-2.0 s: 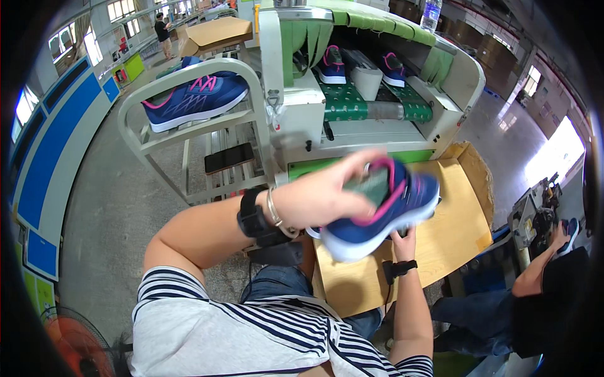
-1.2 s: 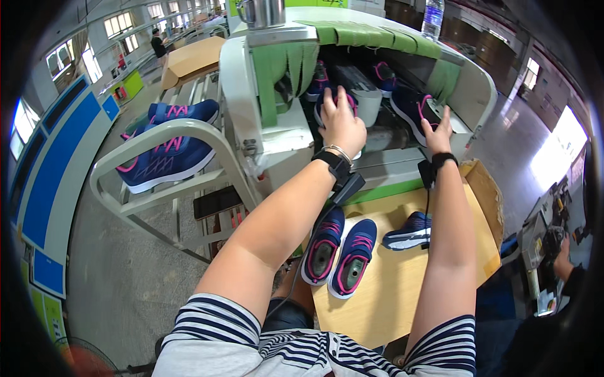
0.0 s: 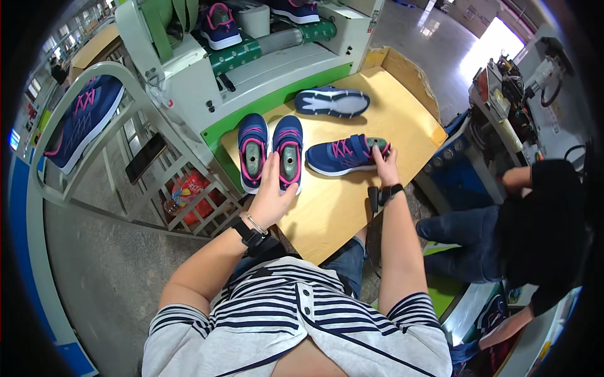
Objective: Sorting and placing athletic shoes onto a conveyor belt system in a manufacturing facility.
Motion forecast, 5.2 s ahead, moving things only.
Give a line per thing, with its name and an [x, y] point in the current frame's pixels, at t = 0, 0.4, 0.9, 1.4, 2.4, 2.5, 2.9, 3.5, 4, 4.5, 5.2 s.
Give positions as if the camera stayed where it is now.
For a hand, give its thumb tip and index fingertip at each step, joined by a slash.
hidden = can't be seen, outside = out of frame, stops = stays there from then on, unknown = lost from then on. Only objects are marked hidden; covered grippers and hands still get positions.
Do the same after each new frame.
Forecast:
navy and pink sneaker: [346, 156] [323, 151] [318, 164] stops
navy and pink sneaker: [332, 102] [332, 102] [326, 106] [406, 162] [341, 200] [342, 202] [345, 203] [342, 205] [339, 204] [264, 131] [249, 129]
navy and pink sneaker: hidden hidden hidden hidden hidden hidden [291, 96] [291, 96] [291, 96] [291, 96] [370, 129]
left hand: [296, 185]/[275, 153] [332, 188]/[318, 155] [329, 191]/[321, 159] [337, 189]/[322, 155] [341, 230]/[345, 196] [341, 231]/[345, 197] [342, 232]/[348, 195] [336, 238]/[346, 196] [330, 232]/[342, 193] [269, 175]/[248, 121] [257, 159]/[238, 118]
right hand: [374, 147]/[382, 143] [323, 203]/[328, 179] [336, 123]/[355, 111] [398, 183]/[413, 175] [367, 196]/[352, 188] [364, 200]/[349, 189] [365, 201]/[353, 191] [362, 202]/[349, 192] [371, 202]/[361, 186] [343, 154]/[345, 132] [368, 149]/[394, 133]

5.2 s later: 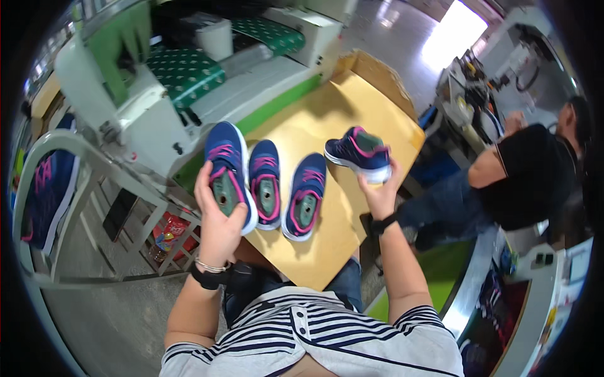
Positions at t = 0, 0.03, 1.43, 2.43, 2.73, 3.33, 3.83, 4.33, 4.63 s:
navy and pink sneaker: [305, 196] [305, 196] [305, 196] [305, 196] [305, 196] [308, 196] [190, 63] [190, 56] [190, 53]
navy and pink sneaker: [229, 174] [231, 176] [184, 52] [184, 52] [184, 52] [184, 52] hidden hidden hidden
navy and pink sneaker: [359, 154] [364, 167] [361, 104] [264, 28] [264, 28] [264, 28] hidden hidden hidden
navy and pink sneaker: hidden hidden [299, 114] [363, 116] [386, 161] [360, 206] [364, 186] [306, 22] [278, 20]
left hand: [243, 203]/[215, 161] [242, 204]/[213, 161] [273, 188]/[258, 162] [275, 185]/[261, 164] [270, 184]/[256, 161] [302, 194]/[288, 165] [206, 62]/[167, 48] [209, 59]/[170, 41] [205, 49]/[168, 35]
right hand: [356, 170]/[382, 149] [360, 188]/[389, 170] [376, 123]/[387, 107] [364, 141]/[374, 122] [378, 196]/[384, 176] [360, 224]/[372, 208] [382, 200]/[377, 191] [321, 21]/[334, 17] [294, 17]/[324, 6]

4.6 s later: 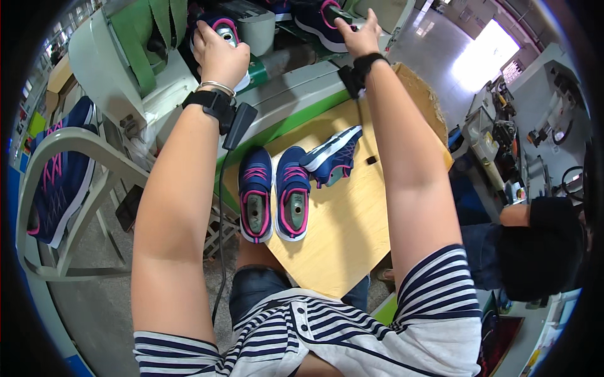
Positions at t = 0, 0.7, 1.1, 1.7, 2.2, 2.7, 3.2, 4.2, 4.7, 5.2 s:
navy and pink sneaker: [224, 45] [209, 43] [209, 43] [209, 43] [209, 43] [209, 43] [209, 43] [209, 43] hidden hidden
navy and pink sneaker: [324, 24] [310, 31] [310, 31] [310, 31] [310, 31] [310, 31] [310, 31] hidden hidden hidden
navy and pink sneaker: [332, 156] [332, 156] [332, 156] [332, 156] [366, 214] [335, 196] [339, 192] [340, 203] [240, 51] [215, 41]
navy and pink sneaker: hidden hidden hidden hidden [424, 144] [424, 144] [306, 134] [396, 219] [344, 21] [279, 7]
left hand: [241, 43]/[200, 22] [371, 296]/[381, 255] [362, 293]/[367, 276] [338, 166]/[312, 127] [355, 234]/[349, 240] [336, 225]/[324, 187] [332, 231]/[321, 199] [334, 202]/[323, 171] [249, 52]/[210, 23] [272, 80]/[222, 60]
right hand: [340, 22]/[372, 15] [449, 344]/[502, 288] [359, 299]/[371, 255] [358, 252]/[359, 245] [387, 242]/[404, 221] [338, 214]/[346, 195] [333, 118]/[333, 134] [391, 222]/[404, 208] [344, 41]/[360, 26] [313, 239]/[310, 208]

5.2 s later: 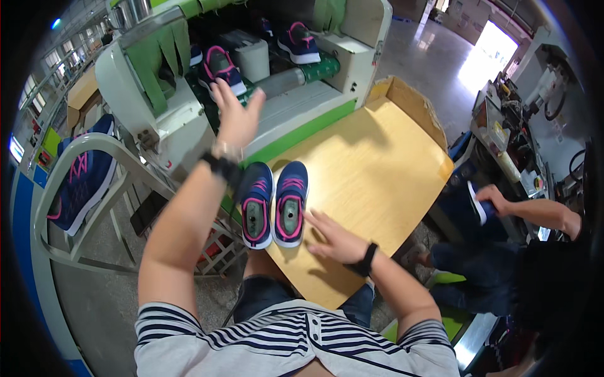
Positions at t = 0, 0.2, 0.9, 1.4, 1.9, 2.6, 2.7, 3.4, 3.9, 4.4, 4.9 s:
navy and pink sneaker: [256, 205] [256, 205] [256, 205] [256, 205] [256, 205] [256, 205] [256, 205] [256, 205] [256, 205] [253, 203] [264, 222]
navy and pink sneaker: [290, 204] [290, 204] [290, 204] [290, 204] [292, 202] [207, 72] [204, 76] [189, 77] stops
navy and pink sneaker: hidden [425, 162] [425, 162] [349, 151] [330, 204] [332, 243] [334, 242] [271, 36] [264, 41] stops
navy and pink sneaker: hidden hidden hidden hidden hidden hidden hidden [322, 146] [331, 172] [287, 206] [320, 261]
left hand: [263, 98]/[220, 83] [309, 210]/[285, 170] [303, 212]/[282, 183] [300, 213]/[281, 184] [301, 212]/[281, 179] [248, 72]/[197, 63] [261, 86]/[208, 69] [270, 212]/[262, 187] [264, 211]/[257, 187] [269, 214]/[249, 181] [278, 222]/[259, 189]
right hand: [312, 244]/[309, 215] [328, 289]/[330, 256] [304, 159]/[302, 138] [344, 147]/[373, 141] [344, 204]/[352, 177] [348, 259]/[366, 234] [353, 257]/[371, 233] [302, 80]/[300, 54] [330, 177]/[356, 162] [297, 211]/[293, 182] [346, 267]/[345, 235]

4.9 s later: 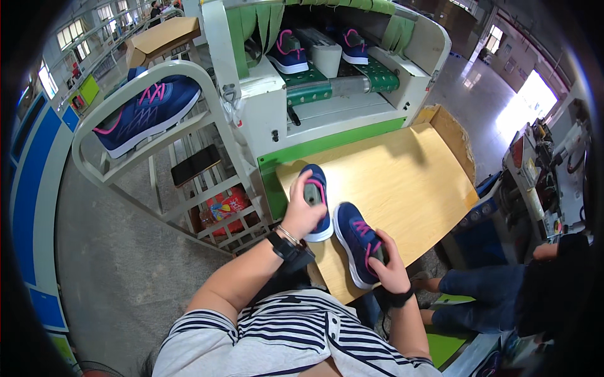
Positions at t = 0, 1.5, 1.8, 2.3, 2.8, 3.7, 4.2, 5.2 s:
navy and pink sneaker: [314, 201] [299, 67] [293, 53] stops
navy and pink sneaker: [361, 243] [364, 49] stops
navy and pink sneaker: hidden [387, 186] [387, 186] [362, 174] [389, 191] [313, 192] [318, 193] [314, 200]
navy and pink sneaker: hidden hidden hidden hidden hidden hidden [490, 183] [362, 180]
left hand: [324, 207]/[314, 173] [317, 59]/[278, 36] [340, 166]/[320, 140] [330, 217]/[319, 192] [333, 213]/[319, 189] [332, 221]/[307, 185] [327, 221]/[305, 185] [334, 219]/[311, 188]
right hand: [372, 264]/[378, 234] [313, 228]/[308, 207] [334, 290]/[330, 271] [332, 207]/[340, 184] [388, 195]/[408, 193] [307, 235]/[327, 203] [307, 232]/[329, 203] [336, 207]/[355, 182]

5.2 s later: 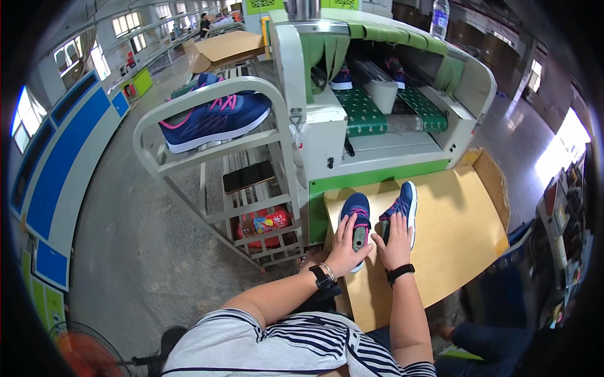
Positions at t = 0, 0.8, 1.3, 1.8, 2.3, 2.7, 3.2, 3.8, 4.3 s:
navy and pink sneaker: [356, 226] [357, 224] [362, 214] stops
navy and pink sneaker: [401, 213] [439, 226] [391, 228] [387, 226] [387, 229] [382, 227] [386, 221] [356, 93] [356, 90]
navy and pink sneaker: hidden hidden hidden hidden [418, 205] [418, 205] [415, 204] [429, 224] [424, 94]
left hand: [370, 247]/[353, 215] [377, 248]/[360, 211] [373, 234]/[360, 199] [371, 234]/[360, 198] [369, 235]/[358, 200] [369, 235]/[361, 202] [397, 239]/[379, 204] [381, 103]/[355, 76] [376, 92]/[349, 70]
right hand: [373, 236]/[395, 215] [434, 230]/[450, 225] [384, 240]/[410, 226] [386, 241]/[396, 220] [385, 245]/[388, 226] [385, 240]/[402, 224] [418, 218]/[429, 217] [437, 232]/[441, 228] [427, 114]/[445, 98]

